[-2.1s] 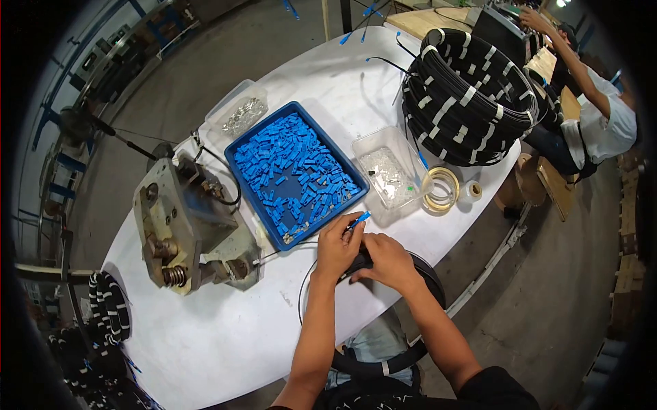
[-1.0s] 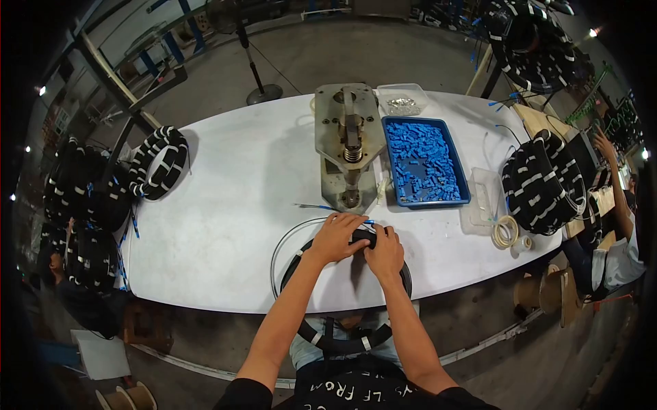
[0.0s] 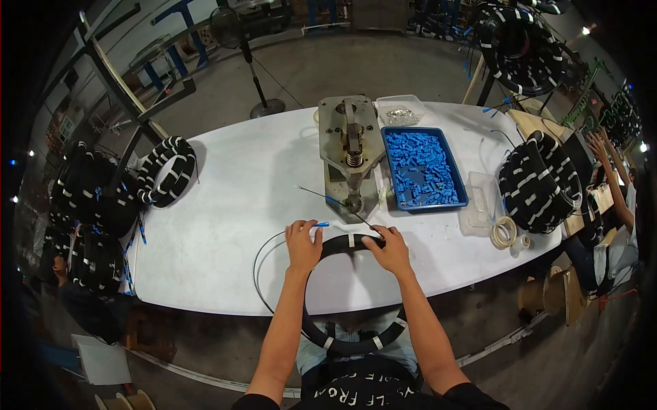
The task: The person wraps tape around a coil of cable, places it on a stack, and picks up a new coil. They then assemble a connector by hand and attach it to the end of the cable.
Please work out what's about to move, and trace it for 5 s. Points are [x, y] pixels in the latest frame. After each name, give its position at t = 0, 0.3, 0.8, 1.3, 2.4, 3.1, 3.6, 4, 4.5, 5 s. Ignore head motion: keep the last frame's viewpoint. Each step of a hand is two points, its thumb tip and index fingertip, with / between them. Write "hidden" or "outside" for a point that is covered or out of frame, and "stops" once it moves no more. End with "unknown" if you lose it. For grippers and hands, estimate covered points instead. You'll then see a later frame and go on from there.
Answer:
black cable coil with white tape bands: [356, 293] [355, 293] [352, 295] [340, 302] [341, 297] [342, 293] [353, 280] stops
left hand: [318, 229]/[315, 222] [333, 235]/[323, 219] [339, 261]/[333, 239] [349, 259]/[353, 243] [341, 230]/[346, 226] [350, 225]/[347, 222] [346, 216]/[345, 213] [348, 209]/[348, 206] [341, 210]/[343, 211] [339, 212]/[342, 210]
right hand: [368, 241]/[374, 230] [379, 229]/[377, 229] [341, 230]/[342, 217] [364, 233]/[359, 223] [357, 231]/[360, 227] [368, 227]/[369, 221] [364, 210]/[364, 204] stops

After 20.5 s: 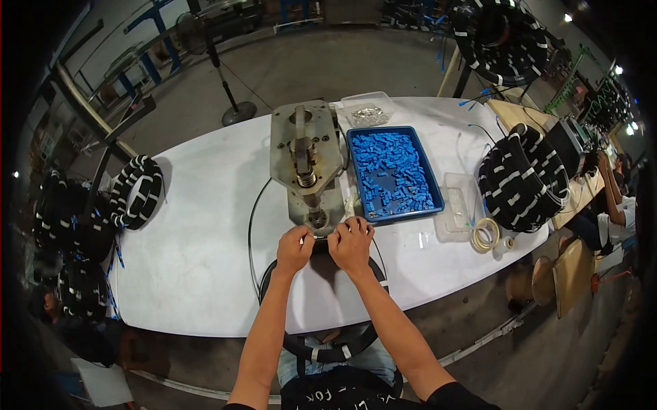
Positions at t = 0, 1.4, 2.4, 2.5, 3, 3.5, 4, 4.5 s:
black cable coil with white tape bands: [323, 300] [354, 267] [351, 273] [350, 274] [353, 269] [354, 267] stops
small blue connector housing: hidden hidden hidden [396, 193] [383, 203] stops
left hand: [309, 234]/[309, 236] [380, 208]/[382, 202] [376, 206]/[377, 202] [376, 207]/[377, 203] [369, 210]/[376, 201] stops
right hand: [336, 232]/[339, 233] [389, 229]/[392, 218] [388, 196]/[393, 191] [390, 195]/[395, 189] [381, 206]/[386, 199] [383, 205]/[395, 192] stops

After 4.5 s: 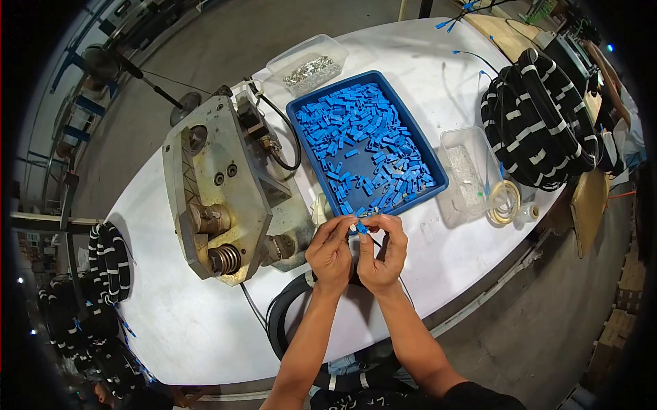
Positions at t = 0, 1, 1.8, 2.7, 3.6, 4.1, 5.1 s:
black cable coil with white tape bands: [337, 330] [337, 330] [340, 329] [341, 330] [342, 330] [343, 331] [342, 342]
small blue connector housing: [361, 227] [366, 224] [366, 215] [363, 214] [361, 212] [371, 210] [317, 230]
left hand: [342, 228]/[350, 216] [350, 227]/[359, 215] [355, 225]/[356, 216] [354, 226]/[355, 222] [349, 225]/[350, 220] [359, 226]/[358, 218] [332, 239]/[335, 236]
right hand: [360, 232]/[379, 216] [368, 227]/[374, 217] [365, 219]/[371, 207] [359, 220]/[366, 211] [358, 219]/[365, 220] [368, 215]/[368, 222] [374, 263]/[374, 253]

